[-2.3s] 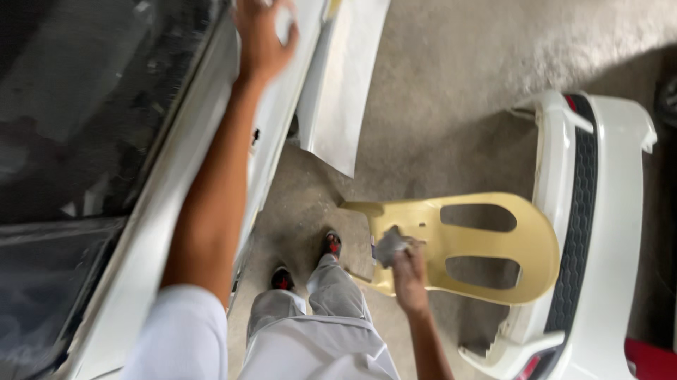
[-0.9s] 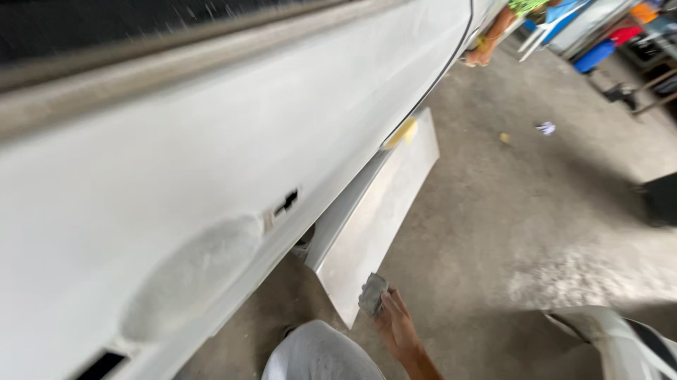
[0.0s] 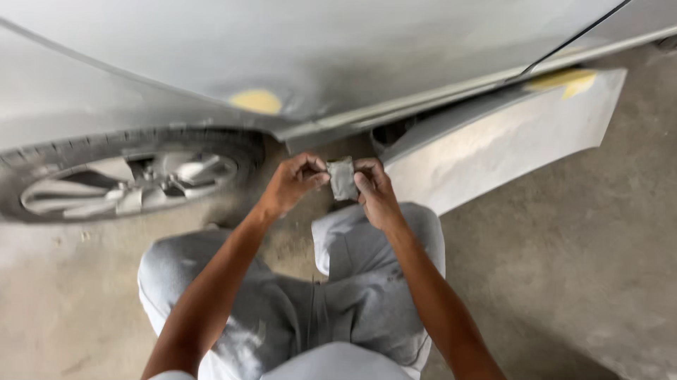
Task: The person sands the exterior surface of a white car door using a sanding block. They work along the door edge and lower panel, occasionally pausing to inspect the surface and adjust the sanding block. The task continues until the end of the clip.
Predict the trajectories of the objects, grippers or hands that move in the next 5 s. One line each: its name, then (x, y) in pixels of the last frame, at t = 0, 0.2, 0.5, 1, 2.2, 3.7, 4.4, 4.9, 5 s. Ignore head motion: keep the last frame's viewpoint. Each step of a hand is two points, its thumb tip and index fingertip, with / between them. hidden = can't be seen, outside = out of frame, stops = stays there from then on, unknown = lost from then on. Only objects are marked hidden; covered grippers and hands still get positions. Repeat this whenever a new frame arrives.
sanding block wrapped in gray sandpaper: (342, 178) (347, 181) (333, 169) (329, 173) (322, 183) (254, 74) (412, 32) (379, 16) (241, 29)
left hand: (328, 179)/(326, 171) (334, 180)/(334, 174) (327, 165)/(325, 161) (330, 169)/(322, 162) (312, 190)/(316, 162) (280, 186)/(284, 174) (300, 172)/(302, 157) (299, 172)/(302, 159) (309, 176)/(313, 164)
right hand: (356, 172)/(353, 167) (359, 170)/(353, 167) (344, 170)/(338, 165) (341, 172)/(335, 165) (328, 179)/(324, 164) (263, 85)/(298, 57) (367, 41)/(399, 11) (337, 22)/outside (283, 38)/(298, 4)

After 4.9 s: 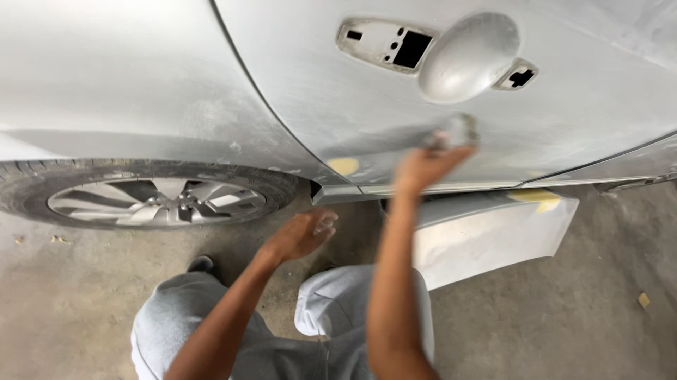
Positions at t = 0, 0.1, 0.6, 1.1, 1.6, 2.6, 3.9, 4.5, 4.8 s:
sanding block wrapped in gray sandpaper: (455, 134) (342, 110) (303, 105) (328, 128) (408, 141) (441, 154) (347, 104) (326, 139) (326, 79)
left hand: (332, 232)/(334, 220) (340, 239)/(342, 227) (356, 249)/(362, 226) (339, 243)/(337, 228) (320, 227)/(321, 212) (314, 231)/(312, 215) (319, 222)/(316, 207) (315, 217)/(309, 201) (312, 216)/(305, 205)
right hand: (419, 128)/(448, 116) (374, 126)/(398, 108) (387, 130)/(416, 115) (358, 150)/(379, 131) (387, 150)/(409, 138) (405, 150)/(438, 144) (323, 128)/(333, 110) (346, 145)/(331, 133) (354, 121)/(342, 114)

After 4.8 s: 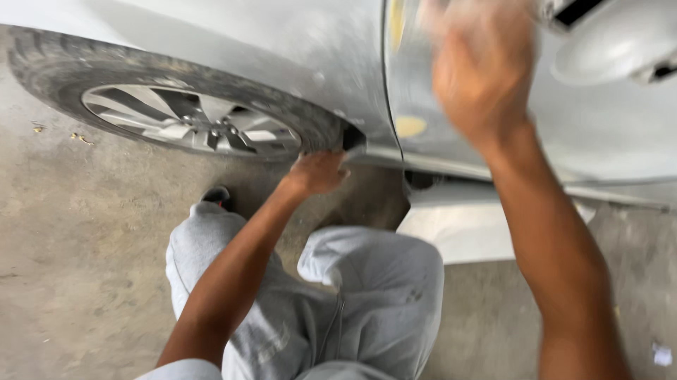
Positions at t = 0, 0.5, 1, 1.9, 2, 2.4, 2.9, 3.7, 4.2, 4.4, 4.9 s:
sanding block wrapped in gray sandpaper: (418, 21) (483, 210) (369, 200) (359, 99) (438, 131) (395, 104) (369, 115) (426, 187) (477, 92) (417, 82) (427, 75)
left hand: (347, 172)/(340, 159) (347, 174)/(350, 158) (360, 208)/(357, 197) outside outside outside (505, 36)/(518, 5) (426, 192)/(424, 177) (440, 113)/(473, 114) (407, 105)/(438, 101) (407, 90)/(440, 90)
right hand: (434, 79)/(424, 68) (463, 206)/(474, 195) (370, 203)/(364, 190) (395, 122)/(409, 102) (431, 133)/(444, 122) (412, 126)/(433, 114) (371, 126)/(379, 113) (446, 207)/(450, 187) (394, 242)/(397, 223) (392, 246)/(395, 227) (385, 245)/(387, 225)

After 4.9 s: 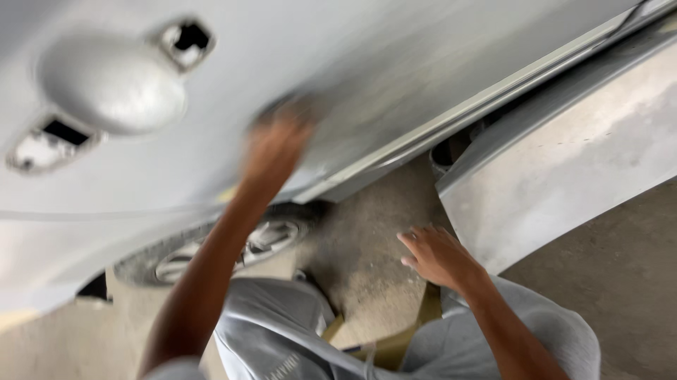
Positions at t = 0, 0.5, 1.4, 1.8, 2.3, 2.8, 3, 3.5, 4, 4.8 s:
sanding block wrapped in gray sandpaper: (288, 112) (270, 110) (362, 30) (456, 35) (498, 171) (466, 183) (459, 179) (454, 174) (446, 174) (397, 199)
left hand: (289, 134)/(311, 108) (287, 135)/(286, 107) (350, 72)/(346, 53) (462, 52)/(464, 37) (452, 30)/outside (349, 108)/(368, 39) (404, 75)/(431, 5) (375, 43)/outside (363, 197)/(363, 184) (383, 213)/(389, 186)
right hand: (404, 261)/(403, 236) (400, 257)/(404, 237) (407, 246)/(412, 227) (415, 209)/(423, 184) (520, 142)/(512, 142) (482, 157)/(477, 152) (471, 161)/(473, 149) (457, 166)/(476, 142) (463, 171)/(444, 133) (407, 201)/(405, 179)

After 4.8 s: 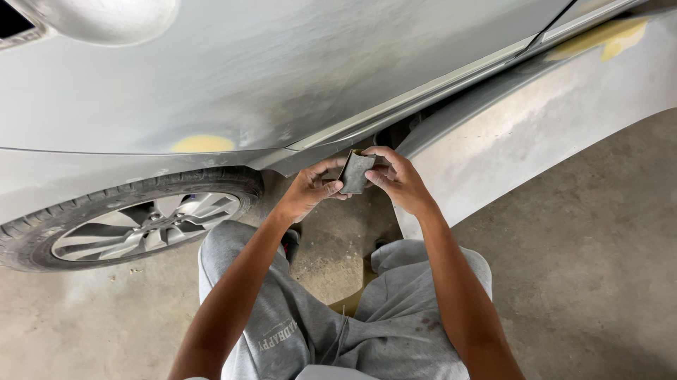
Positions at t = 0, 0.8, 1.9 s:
left hand: (343, 184)/(348, 161) (348, 182)/(343, 164) (361, 203)/(351, 155)

